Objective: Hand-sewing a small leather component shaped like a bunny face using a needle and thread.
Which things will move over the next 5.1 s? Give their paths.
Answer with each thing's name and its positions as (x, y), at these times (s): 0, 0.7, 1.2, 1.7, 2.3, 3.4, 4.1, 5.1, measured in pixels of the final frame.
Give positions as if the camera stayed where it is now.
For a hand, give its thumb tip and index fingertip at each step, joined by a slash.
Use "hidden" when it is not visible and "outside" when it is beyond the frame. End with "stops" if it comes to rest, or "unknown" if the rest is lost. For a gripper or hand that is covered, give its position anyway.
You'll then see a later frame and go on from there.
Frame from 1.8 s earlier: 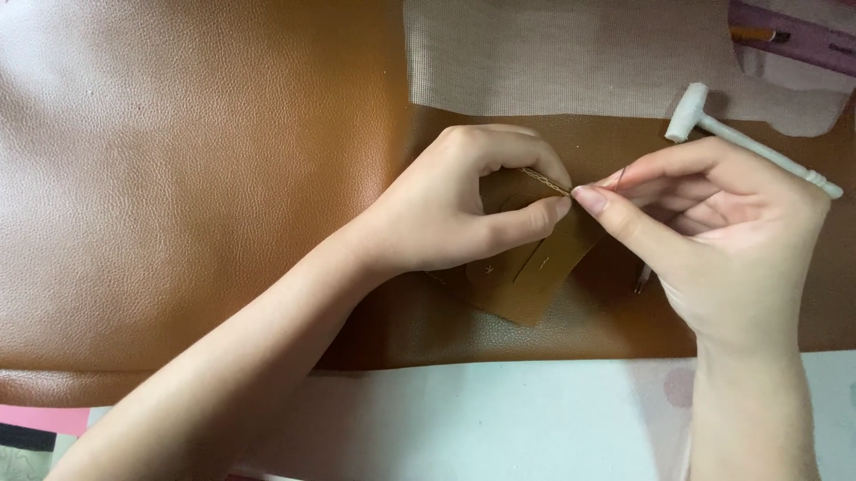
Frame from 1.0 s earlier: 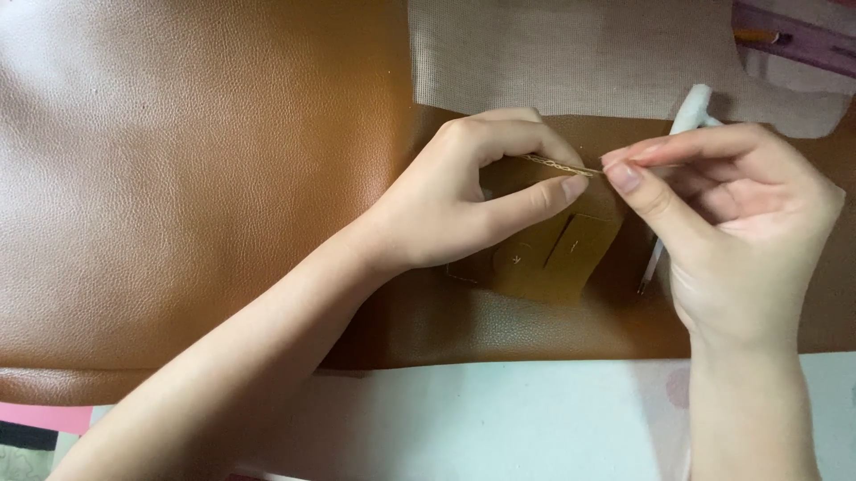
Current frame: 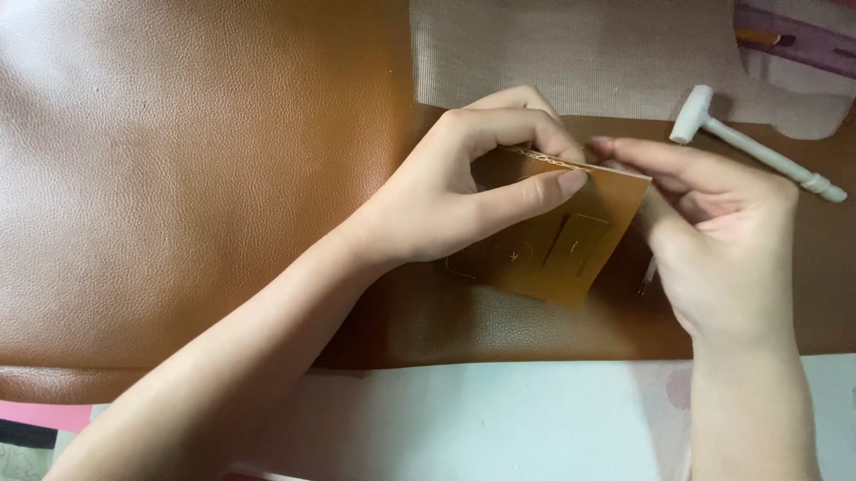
small brown stitched leather piece: (543, 230) (544, 228) (549, 228) (536, 241) (520, 238) (527, 232) (519, 234) (515, 250)
sewing needle with thread: hidden hidden (601, 153) (606, 175) (593, 177) (591, 177) (586, 180) (585, 191)
left hand: (579, 179)/(580, 185) (573, 170)/(570, 182) (573, 166)/(580, 182) (565, 173)/(561, 199) (560, 181)/(568, 178) (564, 179)/(562, 186) (562, 179)/(560, 189) (563, 198)/(560, 207)
right hand: (611, 173)/(609, 143) (598, 190)/(600, 167) (609, 202)/(607, 162) (637, 167)/(642, 152) (594, 189)/(610, 175) (597, 189)/(620, 172) (590, 191)/(608, 174) (589, 205)/(605, 190)

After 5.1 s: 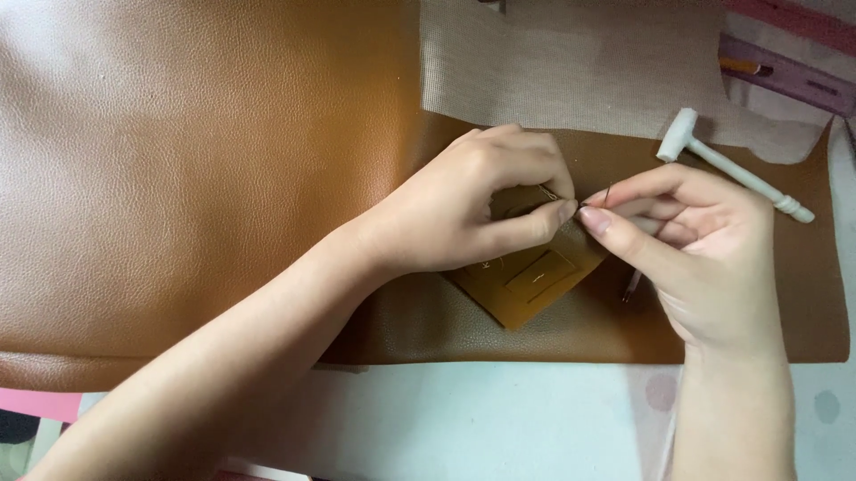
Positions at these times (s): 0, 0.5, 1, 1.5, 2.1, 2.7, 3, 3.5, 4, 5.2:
small brown stitched leather piece: (520, 259) (519, 261) (529, 252) (527, 251) (519, 254) (515, 252) (515, 253) (513, 254) (513, 251) (515, 241)
right hand: (588, 218)/(604, 205) (588, 225)/(605, 207) (589, 210)/(615, 199) (595, 207)/(621, 203) (592, 211)/(618, 207) (588, 211)/(614, 206) (587, 209)/(615, 204) (586, 214)/(609, 199) (585, 206)/(608, 202) (590, 198)/(617, 196)

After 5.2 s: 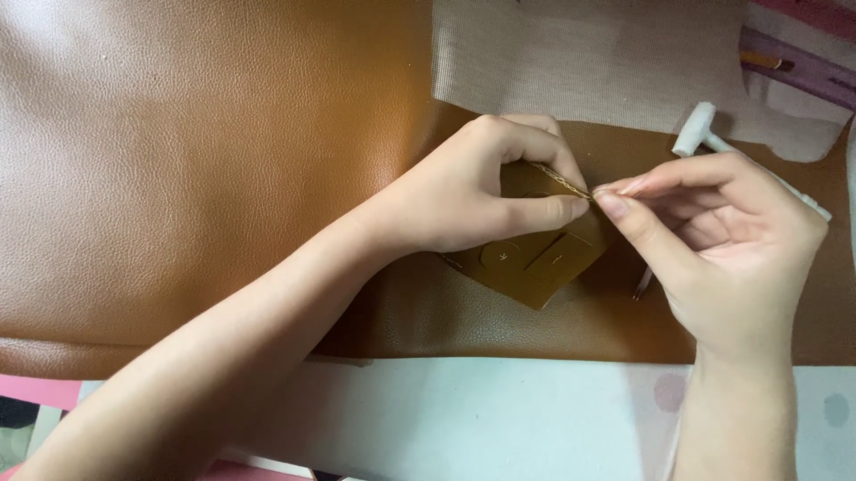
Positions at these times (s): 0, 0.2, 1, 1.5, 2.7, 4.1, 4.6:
small brown stitched leather piece: (527, 238) (528, 239) (529, 243) (522, 241) (526, 236) (542, 227) (542, 227)
left hand: (583, 207)/(580, 207) (583, 207)/(580, 207) (584, 209)/(586, 208) (581, 210)/(572, 206) (585, 187)/(580, 204) stops
right hand: (605, 194)/(635, 192) (600, 195)/(633, 191) (604, 189)/(641, 197) (605, 191)/(642, 199) (604, 188)/(647, 184) (603, 196)/(615, 182) (606, 195)/(614, 182)

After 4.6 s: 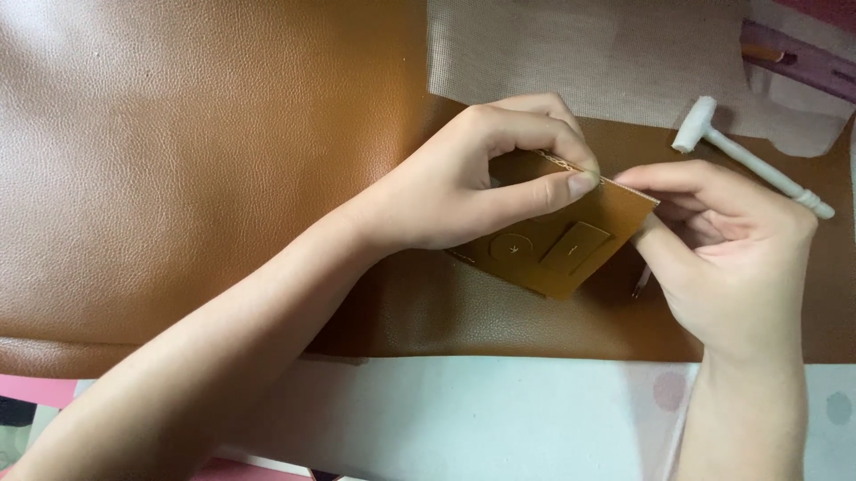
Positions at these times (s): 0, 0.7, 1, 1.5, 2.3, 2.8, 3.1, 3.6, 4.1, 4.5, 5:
left hand: (587, 186)/(591, 193) (590, 184)/(593, 195) (589, 184)/(592, 195) (588, 185)/(587, 199) (585, 188)/(576, 205) (585, 191)/(575, 209) (586, 192)/(570, 211) (584, 184)/(586, 204) (585, 183)/(591, 197) (588, 193)/(596, 206) (588, 198)/(585, 215)
right hand: (612, 194)/(620, 181) (617, 184)/(622, 182) (620, 184)/(621, 182) (617, 188)/(621, 183) (612, 192)/(614, 188) (619, 193)/(614, 189) (620, 196)/(614, 191) (614, 188)/(620, 186) (616, 189)/(621, 178) (656, 193)/(623, 191) (641, 191)/(618, 192)

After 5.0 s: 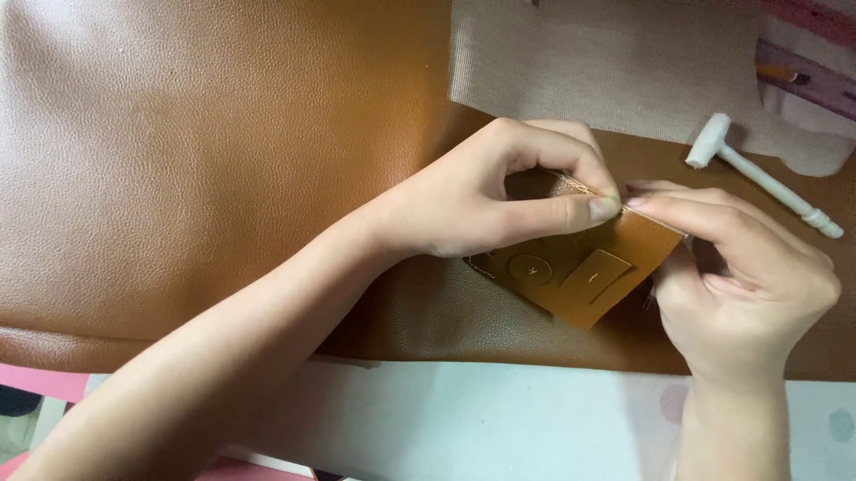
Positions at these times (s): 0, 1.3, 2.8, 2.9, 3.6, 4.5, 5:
small brown stitched leather piece: (571, 247) (575, 241) (574, 241) (577, 240) (630, 246) (591, 249) (577, 263)
left hand: (611, 210)/(605, 227) (615, 203)/(606, 216) (614, 204)/(607, 216) (614, 203)/(609, 214) (624, 190)/(624, 186) (640, 192)/(643, 217) (647, 207)/(612, 218)
right hand: (658, 204)/(636, 205) (631, 201)/(638, 193) (635, 202)/(648, 183) (637, 202)/(643, 191) (680, 193)/(673, 201) (611, 243)/(616, 233) (625, 234)/(631, 234)

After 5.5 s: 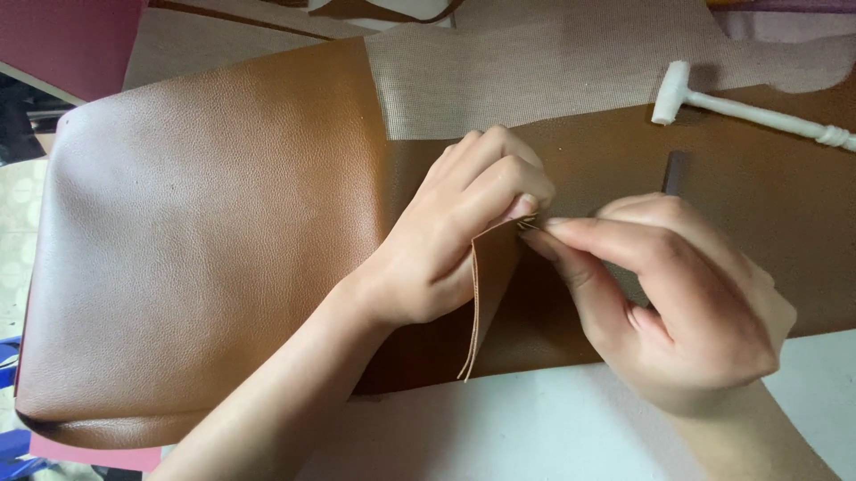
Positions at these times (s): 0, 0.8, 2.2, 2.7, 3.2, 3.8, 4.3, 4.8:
small brown stitched leather piece: (496, 278) (489, 288) (477, 304) (485, 298) (533, 232) (522, 239) (515, 241) (511, 248)
sewing needle with thread: (528, 223) (519, 234) (521, 236) (526, 229) (535, 193) (543, 161) (538, 166) hidden
left hand: (517, 208)/(532, 219) (480, 205)/(517, 215) (507, 217)/(523, 233) (517, 213)/(524, 232) (523, 160)/(515, 183) (514, 168)/(511, 190) (514, 174)/(512, 180) (515, 172)/(512, 183)
right hand: (554, 222)/(563, 222) (551, 253)/(554, 228) (569, 236)/(565, 238) (558, 230)/(563, 236) (610, 146)/(603, 122) (562, 171)/(553, 159) (548, 175)/(542, 167) (533, 177)/(535, 175)

